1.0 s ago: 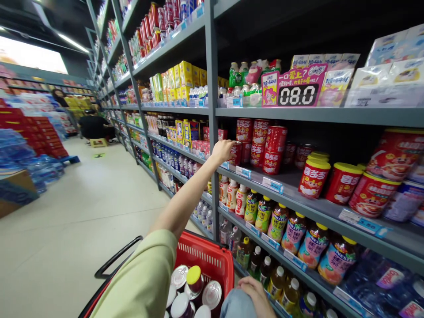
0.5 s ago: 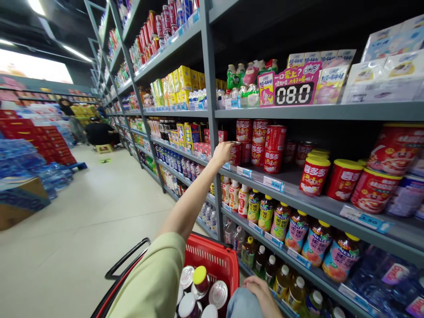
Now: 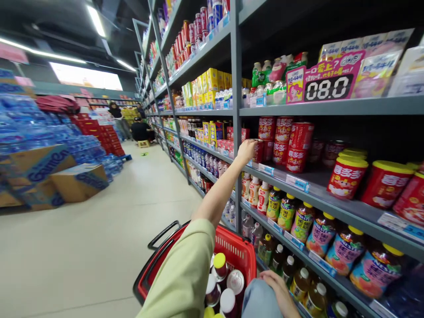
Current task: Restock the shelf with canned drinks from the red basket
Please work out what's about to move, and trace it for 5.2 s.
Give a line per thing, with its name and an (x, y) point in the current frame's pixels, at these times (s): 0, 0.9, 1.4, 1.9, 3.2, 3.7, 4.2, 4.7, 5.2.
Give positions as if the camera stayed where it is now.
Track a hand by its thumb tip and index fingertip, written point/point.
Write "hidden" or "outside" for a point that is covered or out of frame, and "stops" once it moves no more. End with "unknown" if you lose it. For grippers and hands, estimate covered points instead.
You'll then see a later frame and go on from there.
green can with white lid: hidden (187, 293) (187, 293) (187, 282) (306, 263) (316, 259) (316, 255) (327, 258) (341, 266)
left hand: (255, 152)/(259, 143) (193, 237)/(192, 232) (195, 294)/(195, 278) (190, 288)/(191, 272) (309, 248)/(304, 235) (310, 245)/(312, 243) (309, 246)/(308, 249) (316, 254)/(312, 243) (322, 266)/(322, 255)
right hand: (264, 276)/(259, 279) (272, 281)/(267, 284) (272, 280)/(268, 284) (271, 277)/(266, 280) (289, 278)/(295, 262) (309, 272)/(310, 269) (303, 268)/(307, 254) (309, 263)/(330, 260) (317, 266)/(338, 270)

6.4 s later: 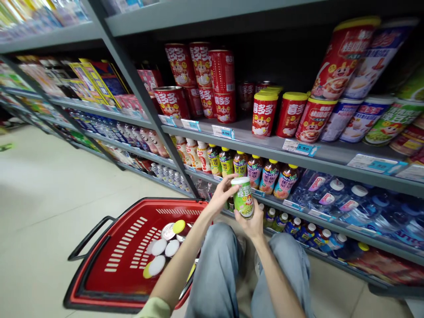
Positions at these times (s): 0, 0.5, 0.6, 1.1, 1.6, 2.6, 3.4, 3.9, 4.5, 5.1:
green can with white lid: (242, 197) (259, 204) (262, 208) (274, 219) (289, 189) (406, 129) (410, 128) (414, 129) (420, 163) hidden
left hand: (239, 187)/(239, 178) (271, 220)/(263, 189) (277, 224)/(267, 193) (289, 244)/(285, 207) (326, 210)/(309, 179) outside/(414, 105) (411, 133)/(410, 97) (417, 132)/(415, 97) (326, 139)/(341, 115) (158, 214)/(154, 210)
right hand: (235, 210)/(245, 198) (246, 207)/(263, 198) (253, 207)/(268, 199) (271, 211)/(280, 205) (268, 201)/(283, 196) (256, 201)/(258, 197) (245, 204)/(246, 201) (243, 205)/(243, 201) (253, 211)/(253, 206) (228, 230)/(223, 231)

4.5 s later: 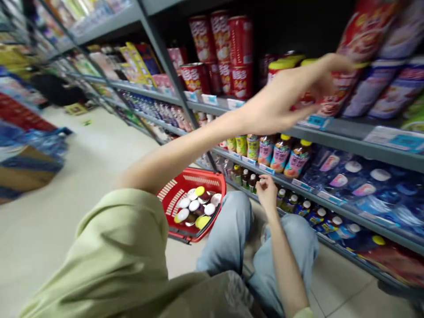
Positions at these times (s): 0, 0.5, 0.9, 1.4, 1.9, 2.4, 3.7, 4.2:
green can with white lid: (184, 216) (184, 216) (177, 213) (166, 208) (155, 204) (223, 181) (244, 174) (243, 173)
left hand: (319, 98)/(345, 73) (182, 174)/(178, 171) unknown
right hand: (258, 182)/(258, 179) (234, 195)/(231, 196) (226, 195)/(226, 196) (222, 196)/(222, 197) (221, 195)/(221, 196) (226, 190)/(238, 175) (253, 180)/(245, 183) (252, 180)/(247, 184)

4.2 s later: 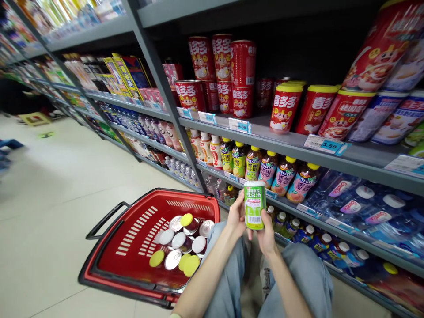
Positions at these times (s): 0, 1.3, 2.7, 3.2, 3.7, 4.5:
green can with white lid: (254, 205) (259, 209) (260, 206) (284, 224) (305, 222) outside
left hand: (245, 193)/(249, 191) (251, 199)/(249, 190) (266, 222)/(250, 201) (266, 227)/(269, 220) (272, 227)/(275, 214) (281, 229)/(287, 234)
right hand: (261, 209)/(252, 214) (269, 203)/(250, 210) unknown

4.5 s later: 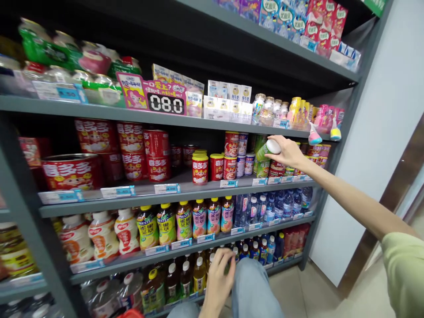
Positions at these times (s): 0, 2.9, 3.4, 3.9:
left hand: (232, 253)/(236, 254) (269, 154)/(260, 147) unknown

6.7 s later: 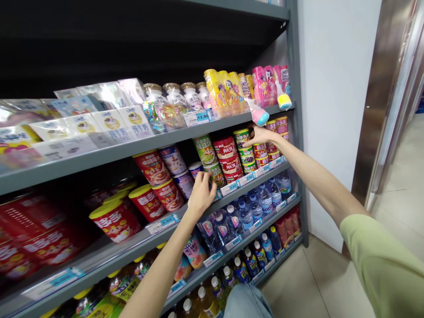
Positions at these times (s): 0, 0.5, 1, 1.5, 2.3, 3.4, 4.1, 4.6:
left hand: (213, 181)/(214, 176) (214, 181)/(214, 175) (213, 181)/(214, 175) (213, 181)/(213, 176) (260, 179)/(261, 178) (258, 164)/(268, 165) (259, 166)/(262, 170) (259, 166)/(264, 170)

